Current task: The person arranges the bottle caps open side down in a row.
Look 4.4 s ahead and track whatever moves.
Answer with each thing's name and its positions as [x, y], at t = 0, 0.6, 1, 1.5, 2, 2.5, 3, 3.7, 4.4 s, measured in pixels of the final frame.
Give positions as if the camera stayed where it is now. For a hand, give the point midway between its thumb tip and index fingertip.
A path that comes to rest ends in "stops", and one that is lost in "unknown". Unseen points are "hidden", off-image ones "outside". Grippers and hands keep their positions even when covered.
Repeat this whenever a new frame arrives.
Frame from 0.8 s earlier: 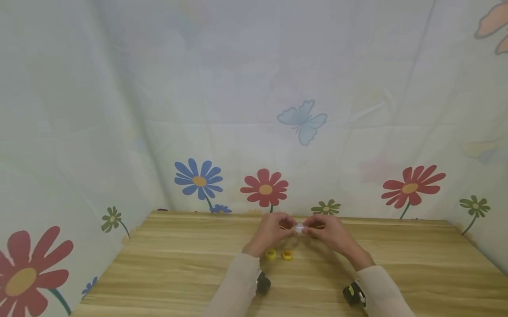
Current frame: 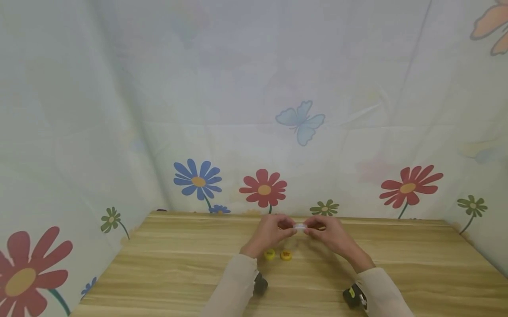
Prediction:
white bottle cap: [300, 226] [301, 228] [301, 228] [300, 229] [301, 231] [302, 236] [302, 243] [302, 248] [303, 251]
left hand: [290, 227] [292, 224] [293, 226] [294, 228] [295, 231] [295, 236] [294, 243] [295, 248] [294, 250]
right hand: [298, 226] [300, 224] [299, 224] [298, 226] [297, 230] [297, 236] [297, 242] [298, 247] [298, 250]

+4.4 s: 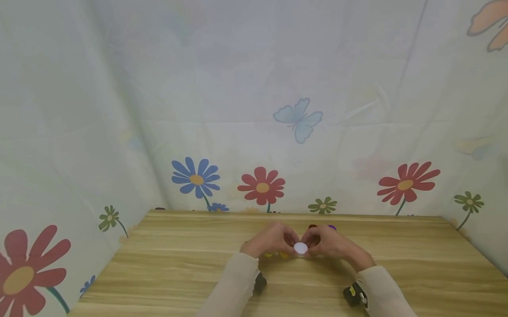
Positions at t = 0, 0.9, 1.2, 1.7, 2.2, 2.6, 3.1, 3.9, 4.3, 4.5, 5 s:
left hand: [292, 248] [292, 249] [292, 249] [293, 248] [296, 229] [300, 221] [302, 219] [305, 221] [305, 223] stops
right hand: [296, 248] [298, 250] [298, 250] [298, 247] [302, 229] [307, 220] [310, 217] [310, 221] [311, 223] [310, 225] [307, 228]

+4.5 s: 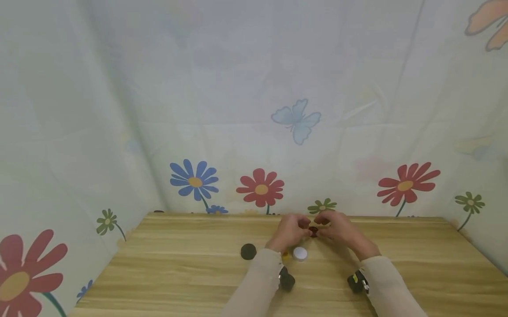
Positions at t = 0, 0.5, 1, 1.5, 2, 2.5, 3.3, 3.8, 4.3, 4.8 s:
dark red-brown bottle cap: [313, 232] [313, 229] [312, 227] [313, 227] [316, 226] [316, 228] [316, 230] [315, 231] [316, 239] [316, 246]
left hand: [305, 226] [306, 228] [305, 225] [307, 226] [309, 226] [307, 225] [308, 228] [309, 230] [309, 238] [308, 244]
right hand: [310, 227] [307, 230] [308, 226] [311, 224] [311, 225] [311, 223] [310, 228] [310, 230] [311, 238] [310, 245]

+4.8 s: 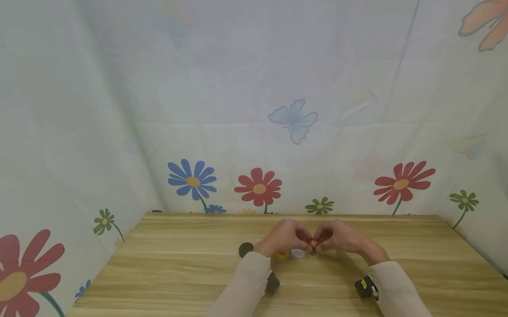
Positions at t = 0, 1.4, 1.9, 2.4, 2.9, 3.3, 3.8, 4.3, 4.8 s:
left hand: [305, 243] [305, 249] [307, 244] [308, 225] [316, 222] [316, 222] [316, 227] stops
right hand: [308, 243] [309, 249] [309, 244] [316, 226] [323, 219] [324, 224] [323, 229] [321, 229] [321, 224]

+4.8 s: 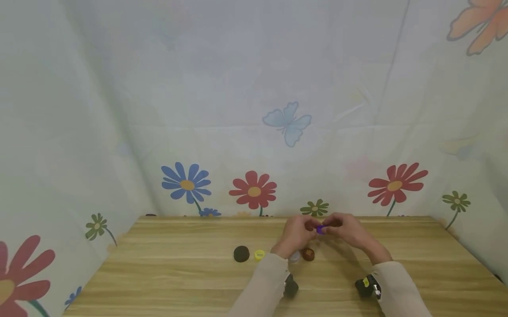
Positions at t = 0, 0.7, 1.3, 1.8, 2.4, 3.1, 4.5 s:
purple bottle cap: [320, 229] [320, 227] [319, 226] [320, 228] [319, 229] [321, 234] [324, 248]
left hand: [312, 228] [310, 226] [311, 224] [312, 225] [313, 229] [316, 234] [316, 250]
right hand: [316, 226] [315, 227] [315, 225] [315, 224] [314, 227] [316, 233] [321, 247]

